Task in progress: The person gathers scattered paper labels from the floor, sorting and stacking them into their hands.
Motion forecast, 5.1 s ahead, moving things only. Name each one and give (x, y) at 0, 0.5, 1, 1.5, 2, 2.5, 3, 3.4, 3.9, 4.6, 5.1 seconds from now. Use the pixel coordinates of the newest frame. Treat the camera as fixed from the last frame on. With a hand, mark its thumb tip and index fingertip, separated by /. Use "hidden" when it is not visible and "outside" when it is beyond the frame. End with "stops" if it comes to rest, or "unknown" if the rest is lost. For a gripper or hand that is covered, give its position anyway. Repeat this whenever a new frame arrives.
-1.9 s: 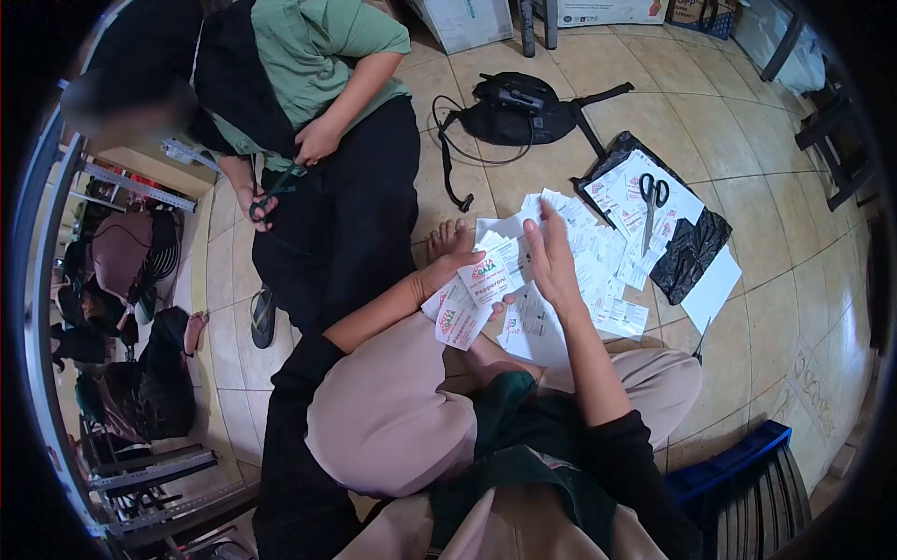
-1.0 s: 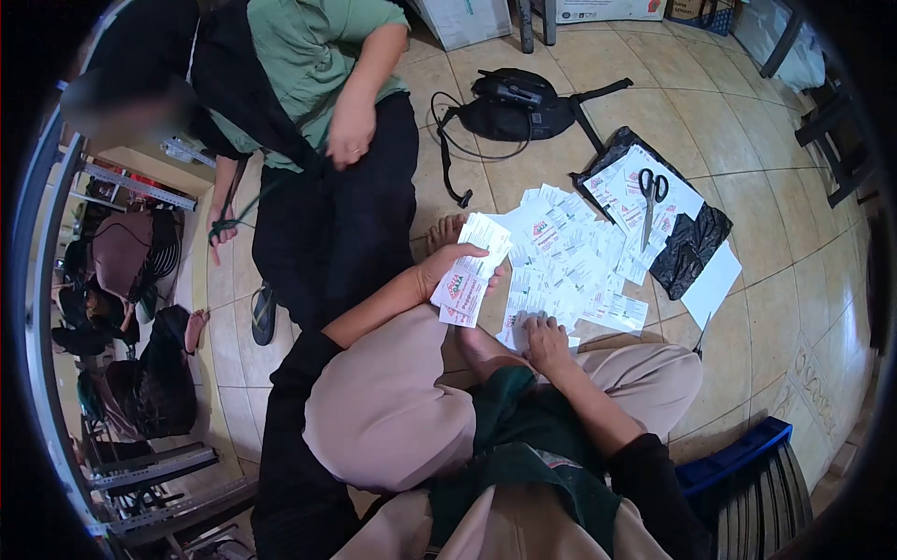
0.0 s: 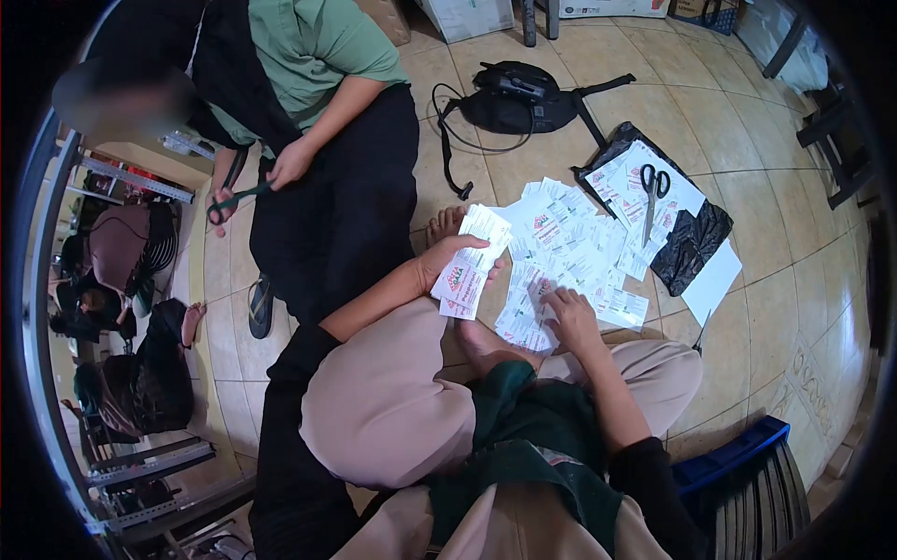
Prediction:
stack of paper labels: (471, 262) (471, 260) (470, 258) (469, 257) (468, 257) (467, 258) (468, 258) (468, 256) (475, 267) (470, 276) (472, 280)
small bunch of printed paper labels: hidden hidden hidden (528, 326) (528, 326) (528, 326) (546, 276) (553, 266) (522, 287) (479, 266) (486, 264)
left hand: (484, 245)/(504, 249) (484, 244)/(503, 249) (482, 237)/(501, 245) (481, 236)/(500, 243) (480, 236)/(497, 242) (479, 234)/(496, 242) (480, 234)/(498, 242) (480, 232)/(499, 239) (486, 232)/(511, 249) (466, 242)/(511, 263) (474, 250)/(513, 262)
right hand: (551, 320)/(544, 307) (526, 303)/(511, 290) (529, 309)/(520, 295) (557, 314)/(578, 276) (515, 305)/(492, 297) (525, 309)/(502, 296) (564, 284)/(567, 264) (578, 282)/(578, 275) (554, 281)/(546, 268) (516, 229)/(524, 200) (532, 225)/(535, 198)

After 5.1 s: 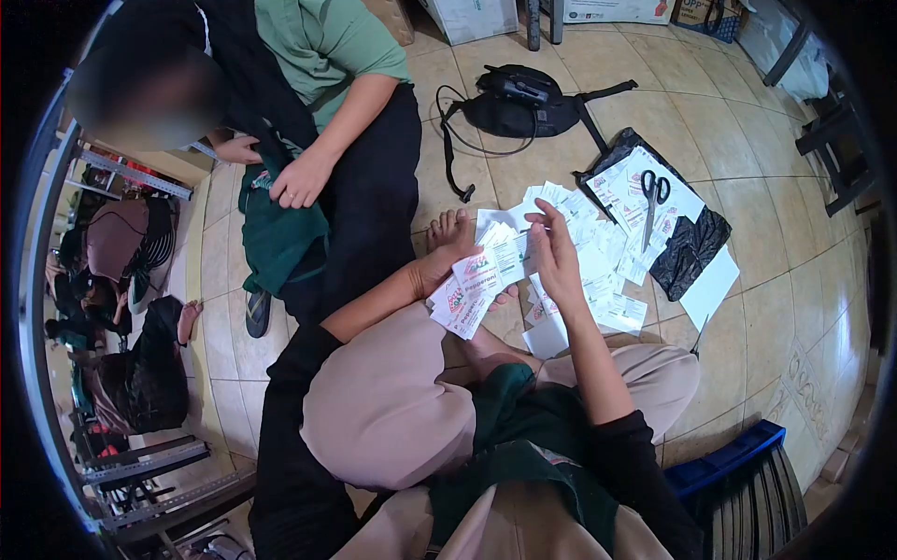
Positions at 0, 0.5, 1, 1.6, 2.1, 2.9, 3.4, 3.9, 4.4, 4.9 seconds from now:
stack of paper labels: (476, 283) (472, 272) (471, 259) (449, 239) (451, 238) (454, 246) (470, 255) (467, 242) (462, 241) (467, 257)
white paper label with red print: hidden hidden hidden hidden (526, 221) (506, 213) (473, 249) hidden hidden hidden
white paper label with red print: hidden hidden hidden hidden hidden hidden hidden (516, 256) (520, 260) (484, 248)
left hand: (479, 253)/(517, 265) (490, 255)/(515, 267) (485, 240)/(506, 249) (450, 206)/(472, 213) (452, 208)/(473, 215) (455, 215)/(476, 223) (472, 230)/(505, 242) (468, 222)/(504, 228) (464, 222)/(495, 224) (465, 213)/(498, 228)
right hand: (536, 229)/(540, 203) (552, 320)/(535, 293) (554, 335)/(545, 322) (536, 252)/(536, 237) (532, 242)/(511, 198) (537, 231)/(534, 221) (520, 255)/(505, 239) (519, 270)/(513, 230) (526, 259)/(517, 239) (507, 244)/(492, 234)

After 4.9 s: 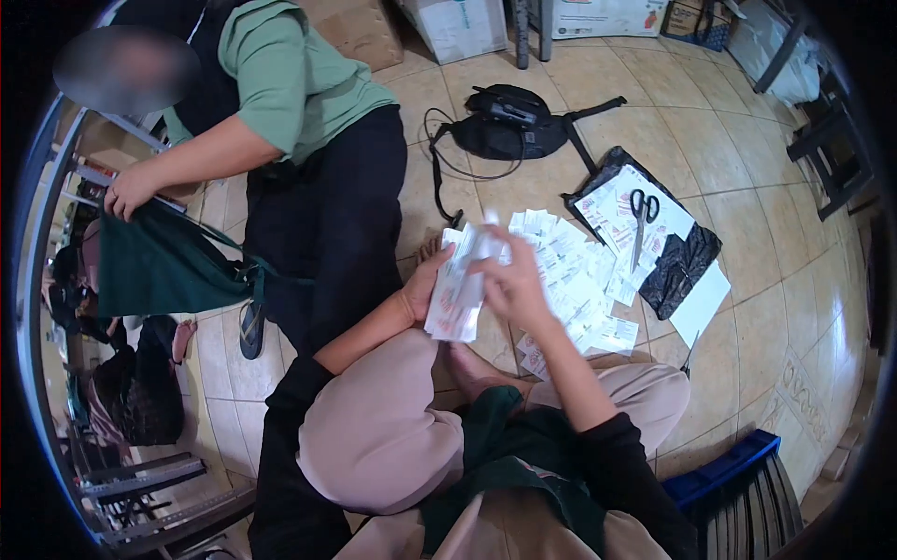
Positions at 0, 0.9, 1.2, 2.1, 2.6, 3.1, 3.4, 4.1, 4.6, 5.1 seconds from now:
large printed label sheet: hidden (559, 294) (559, 294) (556, 290) (562, 276) (561, 266) stops
right hand: (492, 275)/(477, 267) (550, 264)/(535, 250) (534, 259)/(526, 251) (552, 270)/(531, 244) (607, 241)/(608, 233) (545, 326)/(534, 314) (549, 327)/(529, 315) (569, 329)/(551, 301) (566, 329)/(549, 308) (568, 332)/(542, 299)

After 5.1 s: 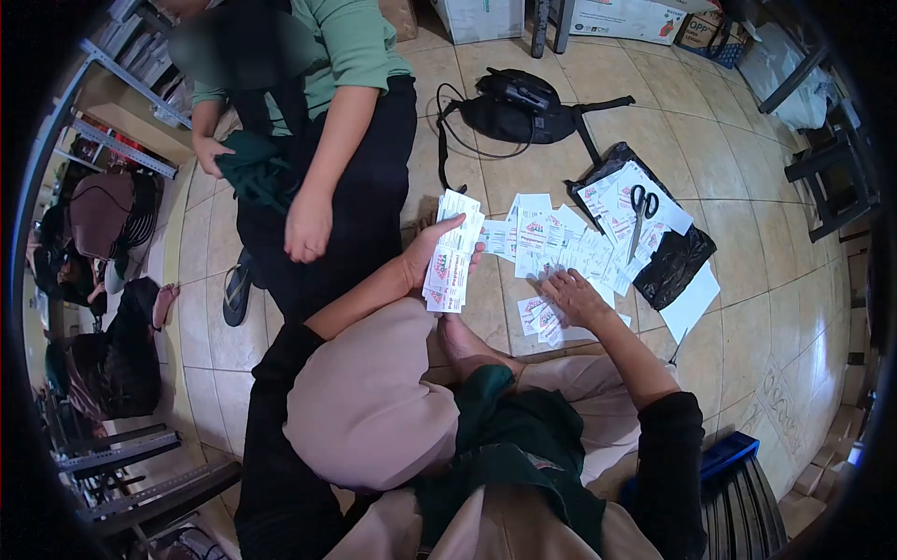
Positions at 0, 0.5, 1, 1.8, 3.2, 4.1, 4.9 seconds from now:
stack of paper labels: (453, 253) (451, 253) (463, 242) (484, 274) (463, 266) stops
left hand: (462, 215)/(486, 232) (461, 217)/(485, 233) (481, 201)/(493, 225) (519, 246)/(519, 265) (489, 239)/(492, 259) stops
right hand: (564, 315)/(541, 280) (564, 321)/(554, 287) (565, 323)/(553, 289) (578, 316)/(582, 301) (571, 329)/(571, 312) stops

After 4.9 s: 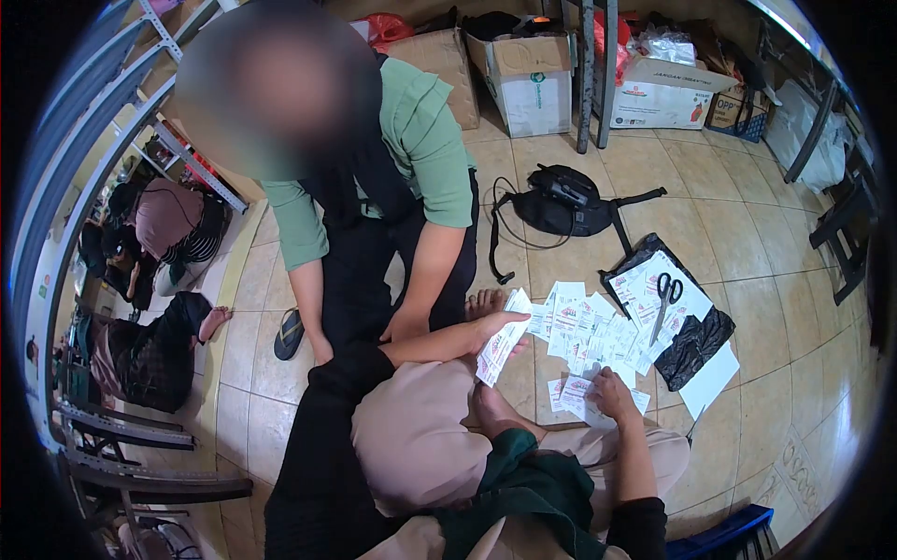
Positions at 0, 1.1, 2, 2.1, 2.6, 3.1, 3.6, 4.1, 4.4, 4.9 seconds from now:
white paper label with red print: (584, 396) (585, 396) (587, 408) (585, 408) (582, 409) (576, 411) stops
right hand: (591, 399)/(595, 386) (590, 398)/(594, 383) (600, 408)/(598, 394) (590, 415)/(594, 394) (592, 414)/(595, 391) (583, 408)/(577, 395) (581, 409)/(570, 381) (581, 414)/(580, 391) stops

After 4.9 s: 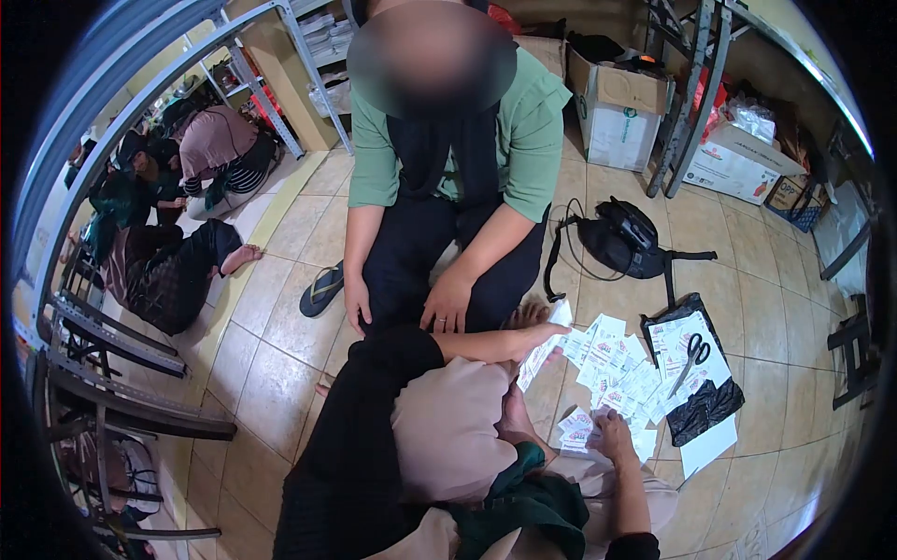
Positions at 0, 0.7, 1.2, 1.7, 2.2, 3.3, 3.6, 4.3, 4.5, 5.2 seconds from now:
stack of paper labels: (544, 346) (527, 321) (531, 317) (533, 322) (531, 320) (552, 379) (551, 381) (567, 380) stops
white paper label with red print: (584, 437) (605, 393) (609, 388) (607, 389) (606, 390) (572, 405) (564, 382) (576, 385) (577, 382) hidden
left hand: (571, 333)/(569, 348) (552, 306)/(547, 317) (550, 301)/(547, 314) (552, 302)/(548, 319) (552, 302)/(546, 314) (582, 363)/(568, 362) (574, 369)/(560, 351) (564, 369)/(551, 315) (568, 367)/(551, 313) (573, 367)/(572, 369)
right hand: (590, 445)/(600, 424) (623, 414)/(624, 403) (623, 416)/(627, 398) (625, 415)/(624, 396) (625, 416)/(626, 398) (596, 397)/(595, 390) (596, 395)/(595, 387) (598, 376)/(649, 370) (593, 379)/(618, 367) (588, 385)/(602, 376)

